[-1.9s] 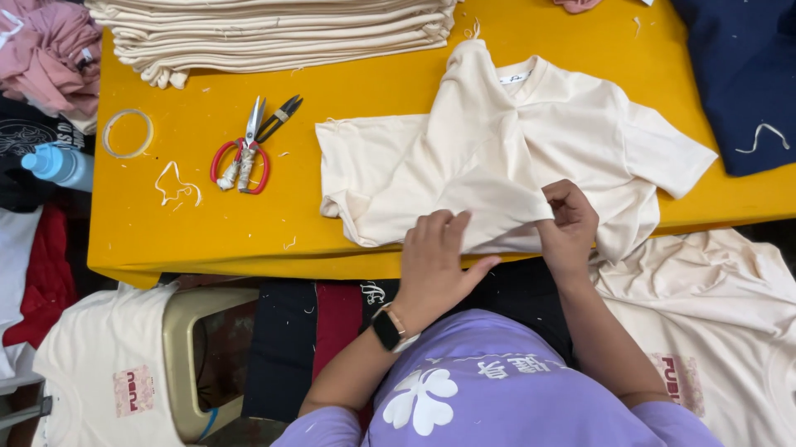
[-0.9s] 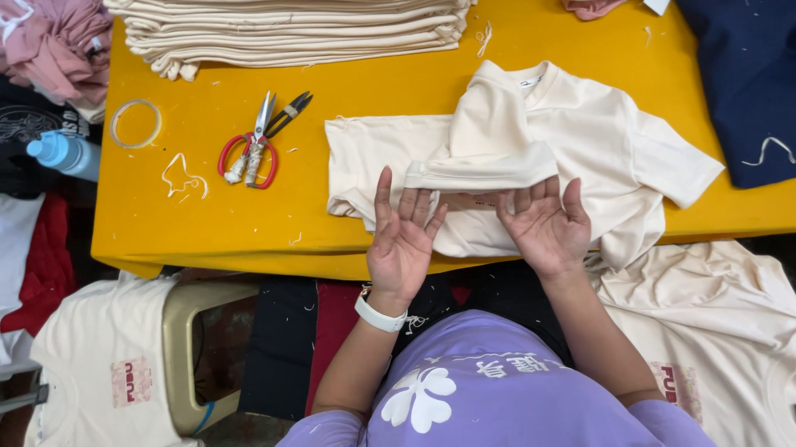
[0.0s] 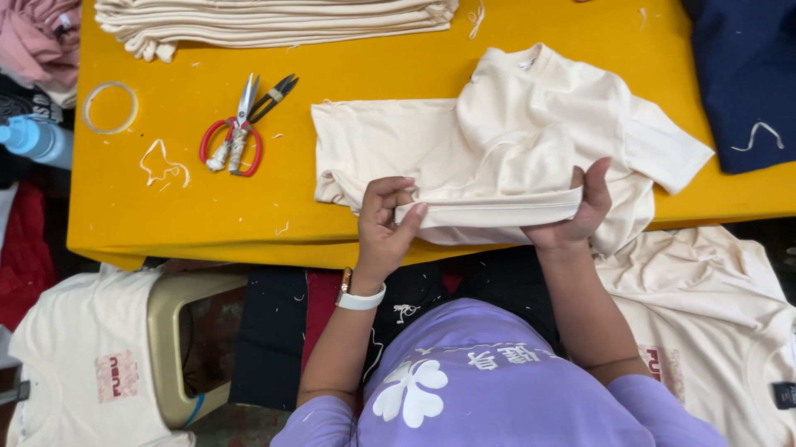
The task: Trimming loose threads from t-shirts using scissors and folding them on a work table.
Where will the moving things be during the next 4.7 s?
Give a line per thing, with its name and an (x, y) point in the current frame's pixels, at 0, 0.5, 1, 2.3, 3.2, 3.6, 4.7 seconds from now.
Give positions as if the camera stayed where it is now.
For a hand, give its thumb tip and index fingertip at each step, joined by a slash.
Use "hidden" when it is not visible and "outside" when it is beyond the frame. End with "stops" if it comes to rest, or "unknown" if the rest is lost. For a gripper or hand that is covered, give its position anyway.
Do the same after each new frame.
red-handled scissors: (238, 130) (238, 130) (238, 130) (407, 205) (414, 206) (420, 208) (429, 204)
left hand: (423, 203)/(408, 177) (434, 249)/(453, 230) (438, 193)/(456, 172) (403, 241)/(400, 192) (410, 241)/(408, 204) (418, 247)/(415, 219) (427, 244)/(430, 215)
right hand: (605, 170)/(565, 177) (535, 145)/(483, 129) (526, 122)/(538, 111) (446, 170)/(467, 129) (445, 176)/(469, 132) stops

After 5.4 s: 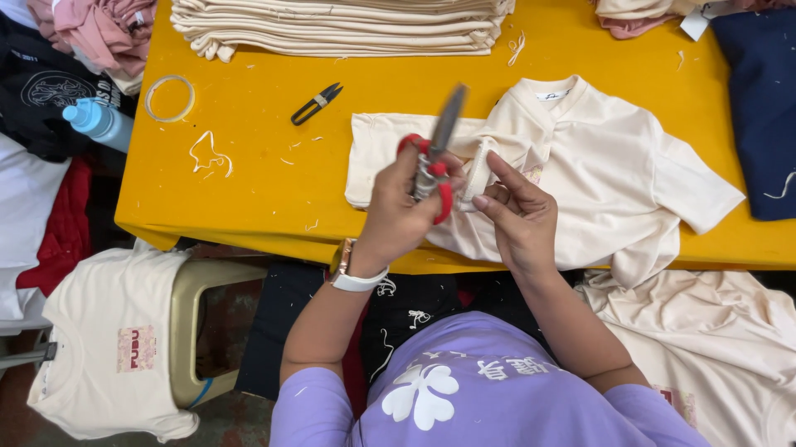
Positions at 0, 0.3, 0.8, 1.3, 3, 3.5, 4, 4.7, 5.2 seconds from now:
cream FUBU t-shirt: (547, 174) (550, 174) (537, 173) (530, 170) (485, 158) (527, 168) (499, 240) (554, 149) (551, 138)
red-handled scissors: (433, 159) (452, 163) (342, 128) hidden hidden (296, 167) stops
left hand: (464, 186)/(453, 165) (458, 183)/(453, 170) (351, 158)/(334, 131) (452, 215)/(461, 153) (376, 161)/(339, 155) (421, 168)/(399, 169) (170, 233)/(80, 207) (386, 244)/(391, 206) (427, 232)/(407, 225)
right hand: (476, 203)/(495, 163) (473, 204)/(491, 162) (490, 192)/(514, 154) (528, 205)/(514, 216) (612, 243)/(616, 231) (678, 223)/(676, 197) unknown

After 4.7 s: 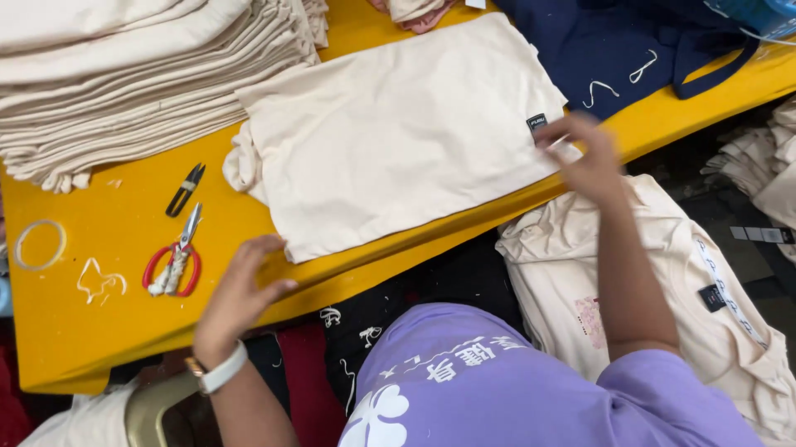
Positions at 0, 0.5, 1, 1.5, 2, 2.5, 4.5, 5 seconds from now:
cream FUBU t-shirt: (398, 137) (397, 128) (401, 127) (405, 126) (412, 126) (412, 118) (438, 119) (413, 124)
black thread snips: (187, 190) (187, 190) (187, 190) (187, 190) (187, 190) (202, 173) hidden hidden
left hand: (291, 279)/(283, 243) (333, 252)/(311, 254) (363, 218)/(351, 190) (356, 216)/(335, 199) (341, 220)/(327, 204) (207, 181)/(187, 182) unknown
right hand: (545, 147)/(538, 133) (465, 162)/(453, 166) (389, 197)/(375, 182) (384, 194)/(367, 182) (351, 182)/(352, 182) (360, 156)/(359, 165) (610, 121)/(617, 122) (648, 97)/(660, 102)

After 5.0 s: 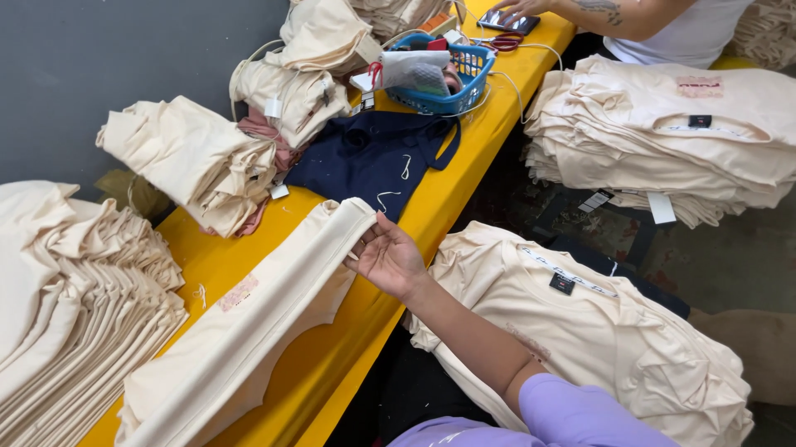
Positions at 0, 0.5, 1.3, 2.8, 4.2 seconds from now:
cream FUBU t-shirt: (243, 323) (253, 332) (307, 297) (280, 341) (280, 341)
right hand: (380, 214)/(379, 218) (376, 212)/(361, 223) (391, 194)/(352, 181) (473, 146)/(469, 149) (483, 27)/outside

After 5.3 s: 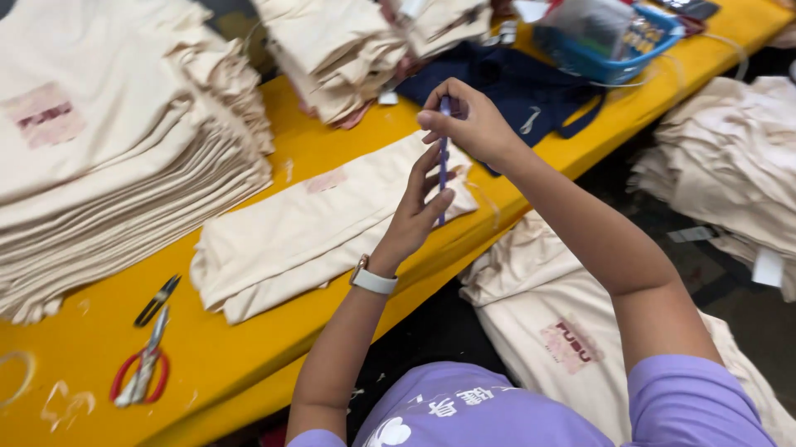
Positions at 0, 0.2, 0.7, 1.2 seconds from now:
purple smartphone: (443, 159) (377, 195) (355, 221) (353, 224)
left hand: (451, 190)/(441, 149) (351, 222)/(398, 184) (323, 246)/(379, 223) (322, 250)/(377, 225)
right hand: (423, 114)/(430, 110) (410, 149)/(370, 114) (365, 223)/(365, 131) (370, 235)/(358, 136)

